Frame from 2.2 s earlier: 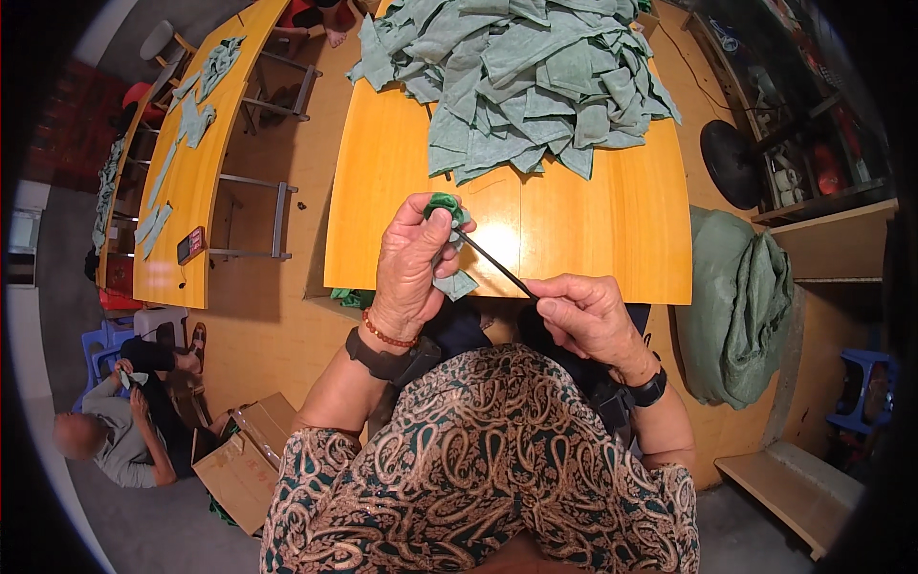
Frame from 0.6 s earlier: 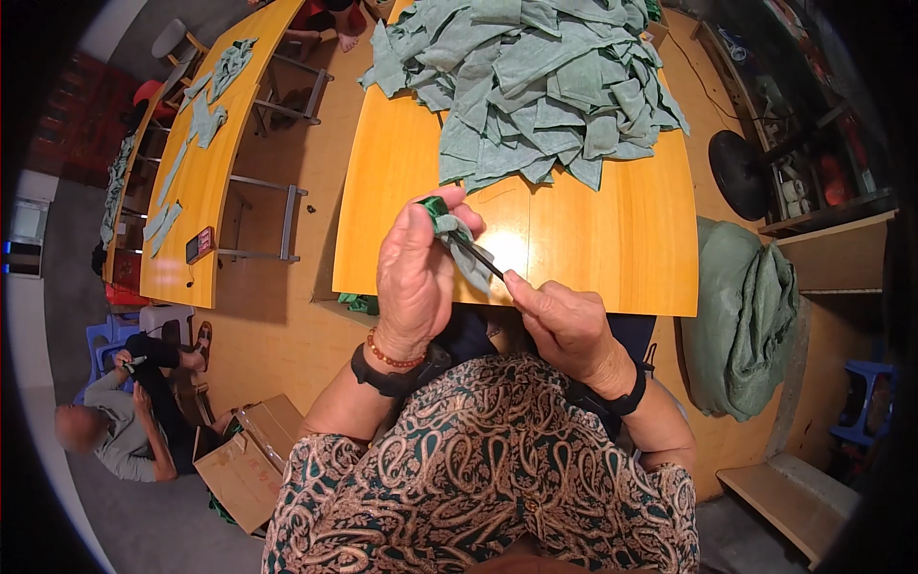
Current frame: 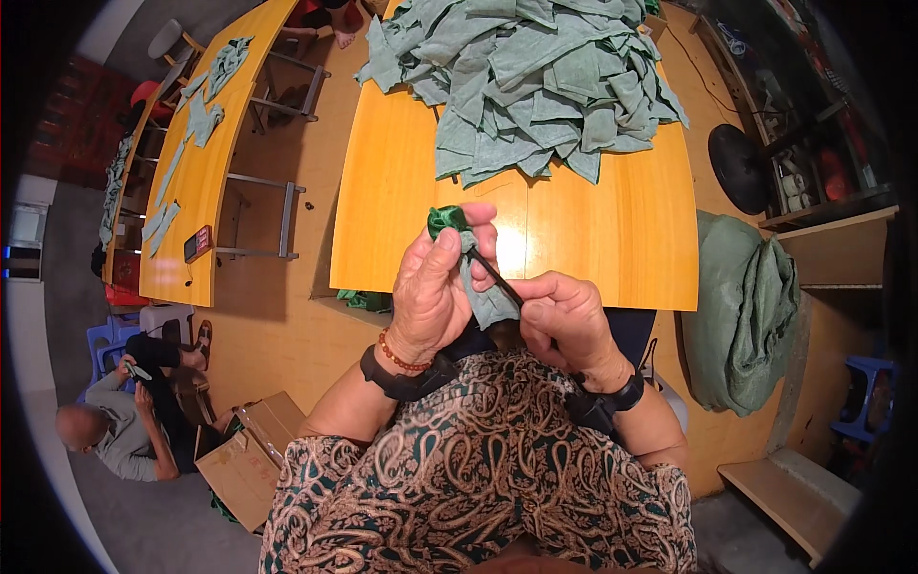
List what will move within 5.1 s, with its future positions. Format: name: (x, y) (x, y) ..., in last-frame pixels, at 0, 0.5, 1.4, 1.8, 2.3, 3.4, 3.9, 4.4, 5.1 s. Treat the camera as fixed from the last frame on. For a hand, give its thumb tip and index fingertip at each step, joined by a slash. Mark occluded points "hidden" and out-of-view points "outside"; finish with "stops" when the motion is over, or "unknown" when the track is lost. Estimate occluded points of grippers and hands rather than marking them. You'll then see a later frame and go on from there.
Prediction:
green velvet fabric piece: (465, 247) (456, 237) (450, 243) (448, 233) (461, 222) (482, 217) (467, 212) (494, 236) (499, 257)
thin black stick: (495, 276) (508, 269) (480, 277) (485, 275) (495, 265) (514, 252) (508, 261) (529, 279) (531, 288)
left hand: (443, 227)/(480, 214) (430, 211)/(443, 196) (404, 212)/(440, 193) (405, 202)/(438, 186) (419, 203)/(444, 188) (467, 218)/(503, 194) (456, 215)/(454, 213) (461, 228)/(479, 203) (479, 251)/(472, 255)
right hand: (527, 309)/(508, 286) (560, 329)/(543, 303) (523, 323)/(510, 297) (535, 332)/(521, 306) (531, 315)/(519, 290) (537, 267)/(517, 249) (542, 302)/(522, 289) (548, 292)/(525, 292) (544, 304)/(529, 298)

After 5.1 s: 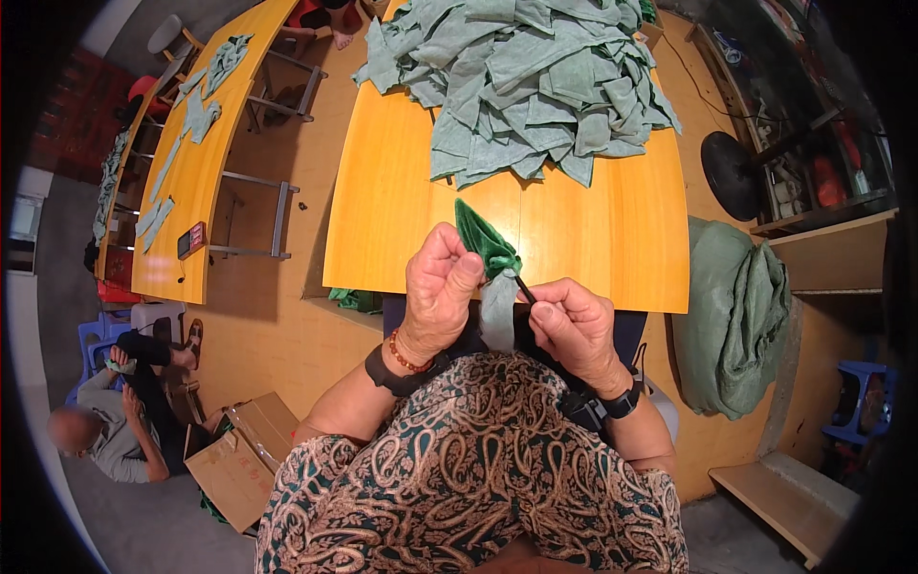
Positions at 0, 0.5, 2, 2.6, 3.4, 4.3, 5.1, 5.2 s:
green velvet fabric piece: (493, 258) (483, 241) (495, 272) (493, 275) (504, 271) (471, 248) (482, 259) (482, 266)
thin black stick: (525, 290) (521, 282) (530, 304) (533, 306) (536, 304) (525, 290) (537, 211) (531, 209)
left hand: (474, 252)/(467, 256) (459, 238)/(450, 237) (483, 270)/(480, 250) (468, 251)/(467, 243) (490, 259)/(490, 257) (436, 213)/(449, 212) (440, 233)/(457, 232) (443, 237)/(461, 237)
right hand: (537, 306)/(522, 300) (542, 308)/(526, 305) (542, 316)/(531, 307) (546, 323)/(534, 314) (548, 313)/(532, 312) (556, 322)/(542, 320) (518, 271)/(524, 254) (516, 269)/(520, 260)

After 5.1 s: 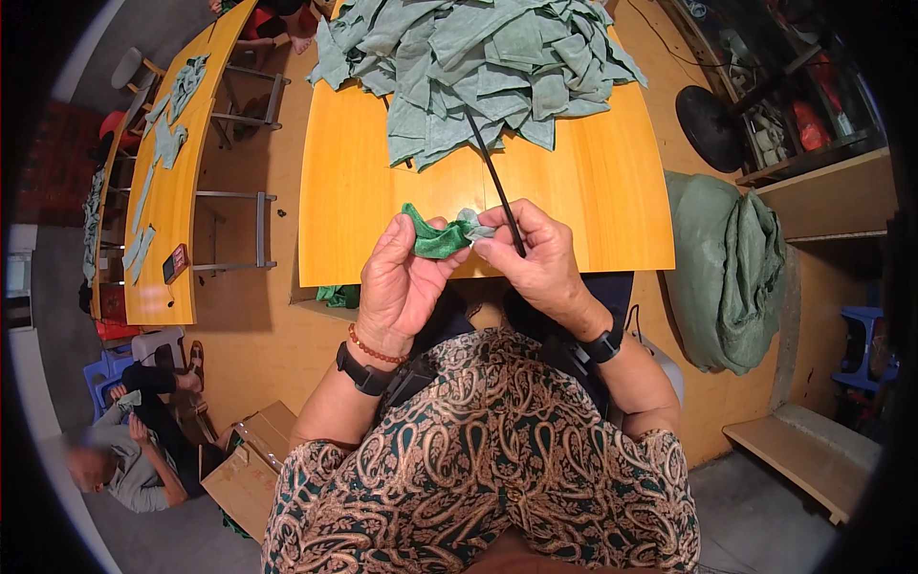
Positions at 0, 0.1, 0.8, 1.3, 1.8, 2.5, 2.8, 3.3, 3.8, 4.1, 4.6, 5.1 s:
green velvet fabric piece: (445, 237) (446, 243) (455, 253) (479, 272) (454, 263) (452, 273) (454, 273) (454, 281) (465, 254) (450, 253) (446, 254) (439, 227)
thin black stick: (495, 179) (489, 179) (490, 179) (475, 189) (488, 262) (495, 285) (502, 277) (512, 280) (530, 243) (500, 274) (491, 277) (508, 255)
left hand: (399, 217)/(415, 213) (404, 220)/(421, 217) (421, 224)/(436, 209) (464, 259)/(469, 244) (419, 234)/(422, 222) (469, 259)/(473, 252) (445, 259)/(456, 223) (430, 221)/(438, 221) (420, 211)/(427, 226) (429, 214)/(435, 227) (441, 232)/(450, 223) (425, 223)/(419, 218)
right hand: (483, 244)/(488, 225) (481, 242)/(485, 232) (489, 250)/(495, 244) (489, 267)/(493, 269) (540, 299)/(515, 267) (521, 304)/(494, 285) (538, 301)/(508, 295) (553, 306)/(526, 294) (568, 290)/(545, 272) (547, 308)/(522, 295) (535, 308)/(511, 300) (548, 300)/(522, 287)

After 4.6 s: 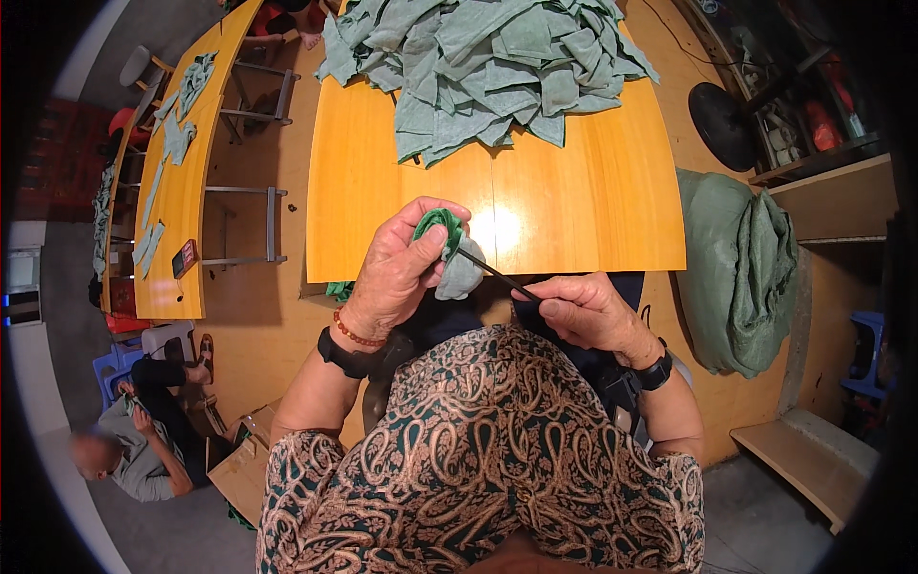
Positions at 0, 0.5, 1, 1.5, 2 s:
green velvet fabric piece: (452, 250) (445, 222) (469, 229) (479, 223) (471, 236)
thin black stick: (498, 274) (515, 251) (502, 222) (512, 175) (508, 190)
left hand: (446, 228)/(456, 218) (431, 219)/(424, 213) (451, 225)/(450, 223) (470, 248)/(462, 244) (469, 251)/(461, 248)
right hand: (542, 306)/(518, 297) (555, 298)/(529, 284) (514, 281)/(512, 279) (492, 239)/(502, 234) (489, 233)/(490, 236)

